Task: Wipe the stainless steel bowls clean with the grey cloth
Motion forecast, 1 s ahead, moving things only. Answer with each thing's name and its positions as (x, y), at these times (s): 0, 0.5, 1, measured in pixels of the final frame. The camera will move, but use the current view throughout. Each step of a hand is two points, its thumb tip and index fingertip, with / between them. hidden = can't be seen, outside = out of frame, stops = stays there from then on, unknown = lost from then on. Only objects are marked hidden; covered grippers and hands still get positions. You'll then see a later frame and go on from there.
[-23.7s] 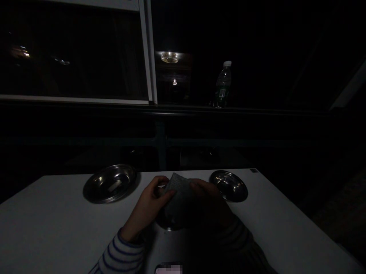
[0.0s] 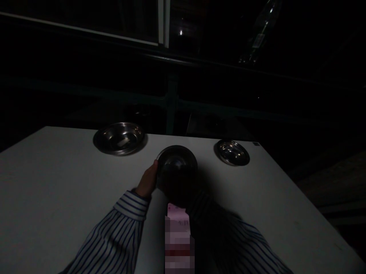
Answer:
right hand: (158, 191)/(156, 180) (164, 186)/(160, 176) (164, 186)/(162, 178)

